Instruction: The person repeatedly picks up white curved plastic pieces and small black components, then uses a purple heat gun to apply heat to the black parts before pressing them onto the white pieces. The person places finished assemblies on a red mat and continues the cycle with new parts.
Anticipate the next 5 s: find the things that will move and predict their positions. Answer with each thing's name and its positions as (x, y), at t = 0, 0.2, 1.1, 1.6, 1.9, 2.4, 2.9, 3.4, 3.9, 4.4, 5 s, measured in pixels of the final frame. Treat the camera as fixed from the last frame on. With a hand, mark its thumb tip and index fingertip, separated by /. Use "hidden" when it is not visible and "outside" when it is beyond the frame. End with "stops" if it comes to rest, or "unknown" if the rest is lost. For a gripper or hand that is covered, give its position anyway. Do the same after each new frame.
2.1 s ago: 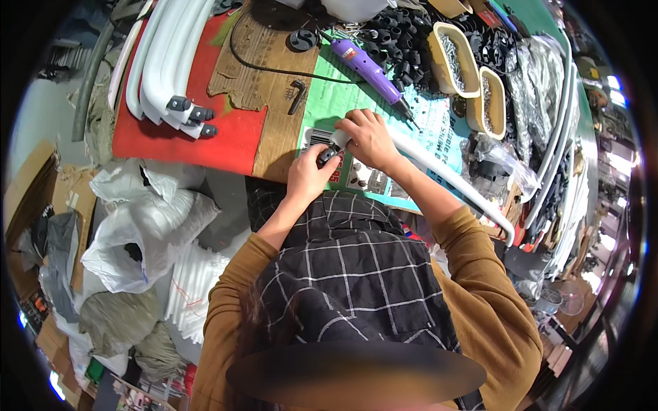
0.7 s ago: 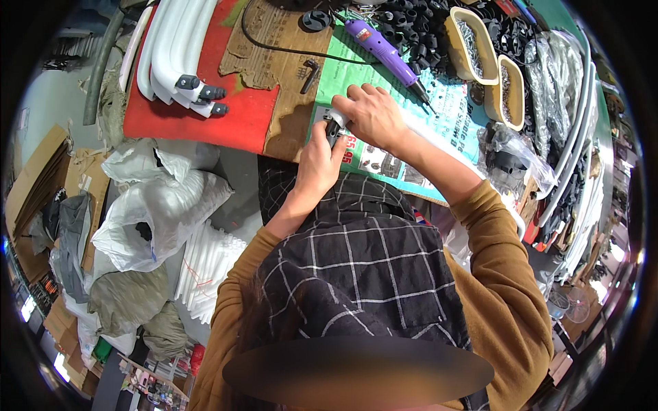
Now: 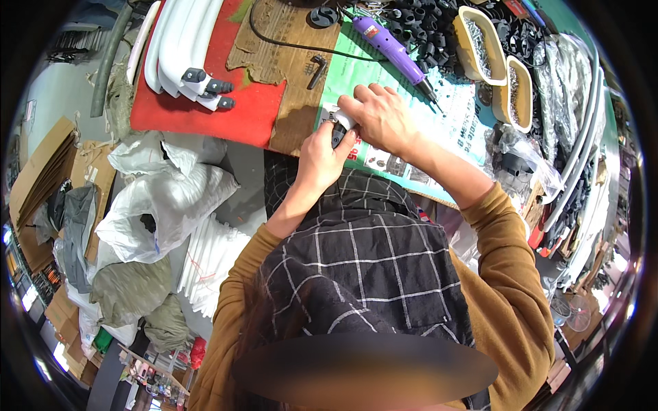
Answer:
white curved tube: (452, 153) (453, 155) (416, 134) (422, 136) (422, 135) (421, 139) (417, 137) (414, 137) (425, 144) (430, 141) (430, 141)
black L-shaped wrench: (317, 72) (317, 72) (317, 72) (317, 72) (317, 72) (317, 72) (317, 72) (317, 72) (317, 72) (322, 65) (310, 84)
left hand: (355, 134)/(339, 130) (356, 135)/(341, 134) (347, 128)/(333, 132) (351, 130)/(337, 130) (351, 127)/(337, 129) (346, 129)/(337, 127) (345, 130)/(338, 127) (347, 131)/(338, 125) (338, 125)/(343, 132) (327, 76)/(317, 66) (311, 77)/(318, 85)
right hand: (354, 119)/(352, 109) (353, 121)/(352, 112) (345, 57)/(347, 56) (370, 18)/(375, 13) (367, 67)/(365, 63) (349, 133)/(348, 128) (342, 133)/(346, 125) (336, 128)/(339, 121) (355, 112)/(355, 106) (387, 28)/(391, 25) (376, 12)/(383, 11)

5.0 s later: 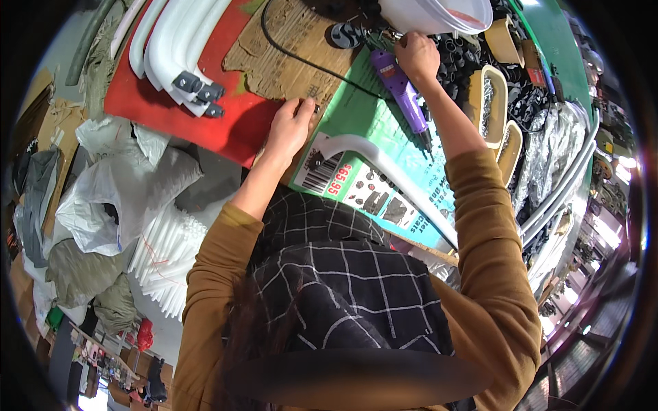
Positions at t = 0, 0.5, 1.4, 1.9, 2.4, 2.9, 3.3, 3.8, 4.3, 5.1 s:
white curved tube: (415, 195) (415, 195) (408, 187) (407, 201) (409, 201) (423, 203) (405, 186) (399, 194) (396, 196) (392, 188)
purple electric screwdriver: (401, 92) (401, 92) (401, 92) (401, 92) (401, 92) (407, 83) (446, 132) (430, 141) (424, 144) (415, 145)
black L-shaped wrench: (311, 109) (333, 143) (296, 163) (331, 180) (329, 181) (318, 175) stops
black plastic end connector: (316, 158) (315, 158) (313, 157) (355, 149) (346, 154) (336, 151) (334, 151) stops
left hand: (313, 100)/(316, 108) (328, 124)/(330, 143) (296, 150)/(306, 159) (334, 145)/(349, 160) (332, 145)/(348, 153) (327, 147)/(338, 153) (323, 145)/(335, 156) stops
right hand: (399, 42)/(405, 42) (348, 142)/(345, 131) (319, 151)/(330, 132) (356, 127)/(343, 132) (346, 138)/(344, 131) (403, 100)/(424, 81) (429, 119)/(440, 101) (408, 132)/(421, 103) (398, 136)/(410, 106) (388, 142)/(394, 105)

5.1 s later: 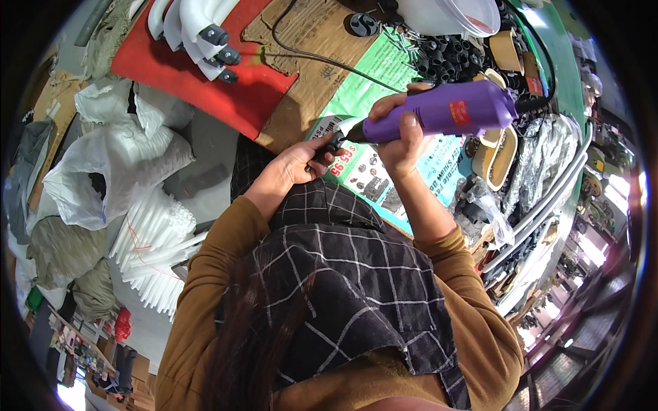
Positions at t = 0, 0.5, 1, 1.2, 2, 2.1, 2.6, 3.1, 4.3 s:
white curved tube: (394, 175) (410, 178) (436, 212) (471, 211) hidden outside outside outside hidden
white curved tube: hidden hidden (551, 208) (551, 208) (551, 208) (551, 208) (551, 208) (551, 208) (528, 210)
purple electric screwdriver: (434, 114) (411, 77) (413, 89) stops
black L-shaped wrench: (318, 157) (324, 76) (323, 86) stops
left hand: (327, 132)/(335, 143) (344, 112)/(340, 89) (353, 146)/(355, 123) (292, 133)/(309, 76) outside outside outside outside (420, 51)/(426, 42)
right hand: (406, 114)/(409, 86) (403, 96)/(427, 79) (455, 221)/(445, 207) (456, 184)/(452, 179) (351, 109)/(354, 103) (349, 121)/(354, 115) (359, 177)/(357, 167) (366, 172)/(368, 167) (507, 223)/(519, 225)

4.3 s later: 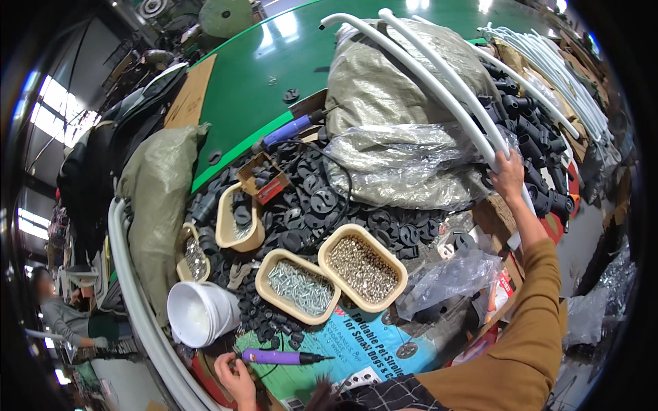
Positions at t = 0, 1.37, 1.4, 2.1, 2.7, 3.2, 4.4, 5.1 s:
white curved tube: hidden (377, 393) (382, 391) (374, 391) outside (376, 395) outside outside
white curved tube: (478, 139) (369, 405) (374, 404) (368, 396) outside (376, 395) outside outside
black plastic end connector: hidden hidden hidden hidden (268, 394) (293, 389) outside outside
left hand: (238, 363)/(231, 357) outside/(258, 407) (249, 410)/(262, 406) (289, 389)/(287, 383) (272, 397)/(268, 390) (293, 393)/(290, 388) outside outside
right hand: (495, 175)/(499, 155) (489, 324)/(484, 320) (490, 323)/(484, 319) (272, 325)/(271, 319) (281, 395)/(276, 387) (304, 383)/(299, 378) outside outside

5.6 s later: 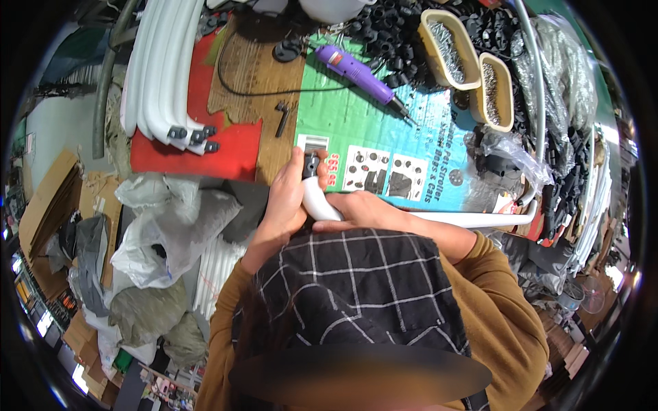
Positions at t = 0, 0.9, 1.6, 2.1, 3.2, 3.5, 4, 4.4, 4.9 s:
white curved tube: (432, 219) (418, 208) (401, 216) (413, 216) (404, 213) (416, 216) (417, 215) (421, 214) (422, 190)
white curved tube: (432, 219) (418, 208) (401, 216) (413, 216) (404, 213) (416, 216) (417, 215) (421, 214) (422, 190)
black plastic end connector: (311, 164) (311, 150) (309, 151) (311, 149) (316, 148) (315, 151) (314, 151) (319, 151) (310, 131)
left hand: (295, 147)/(322, 154) (300, 139)/(327, 155) (298, 142)/(324, 162) (304, 141)/(327, 161) (309, 139)/(332, 163) (305, 140)/(331, 159) (306, 139)/(330, 161) (312, 142)/(332, 157) (318, 127)/(311, 126)
right hand: (321, 222)/(334, 211) (345, 131)/(342, 122) (324, 168)/(320, 161) (325, 164)/(314, 152) (324, 156)/(331, 154) (329, 155)/(331, 146) (326, 159)/(321, 153) (330, 159)/(331, 142) (370, 79)/(375, 76)

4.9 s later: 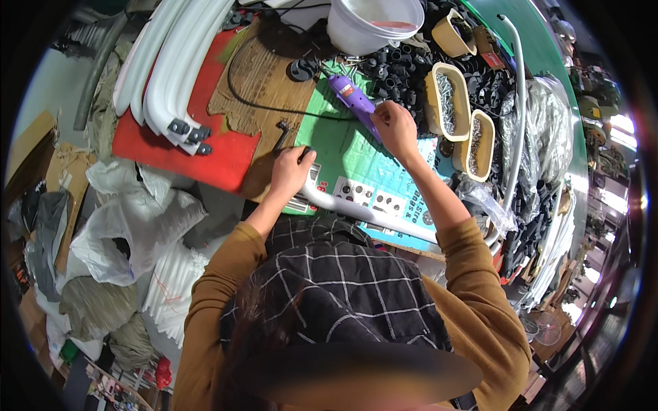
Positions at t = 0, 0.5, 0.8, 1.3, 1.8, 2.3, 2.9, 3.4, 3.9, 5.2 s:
white curved tube: (401, 226) (400, 226) (400, 226) (400, 226) (400, 226) (400, 226) (396, 247) (388, 240) (409, 254) (392, 254)
white curved tube: (401, 226) (400, 226) (400, 226) (400, 226) (400, 226) (400, 226) (396, 247) (388, 240) (409, 254) (392, 254)
purple electric screwdriver: (359, 106) (359, 106) (359, 106) (359, 106) (359, 106) (359, 106) (359, 106) (359, 106) (364, 106) (391, 212)
black L-shaped wrench: (282, 135) (284, 131) (283, 130) (312, 157) (308, 185) (270, 180) (300, 180) (311, 184) (295, 204) (291, 213)
black plastic end connector: (306, 154) (305, 155) (305, 155) (305, 155) (305, 155) (305, 155) (323, 175) (321, 176) (314, 191) (310, 195)
left hand: (315, 153)/(305, 149) (292, 138)/(279, 127) (287, 133)/(283, 125) (307, 142)/(314, 159) (307, 163)/(317, 174) (279, 171)/(281, 177) (304, 162)/(307, 180) (320, 167)/(331, 180) (305, 178)/(326, 193) (306, 182)/(320, 201)
right hand: (373, 117)/(378, 114) (352, 66)/(358, 68) (350, 67)/(356, 69) (322, 157)/(321, 147) (320, 171)/(318, 169) (328, 153)/(325, 154) (337, 169)/(323, 178) (342, 167)/(328, 184) (365, 125)/(384, 99) (452, 256)/(443, 125)

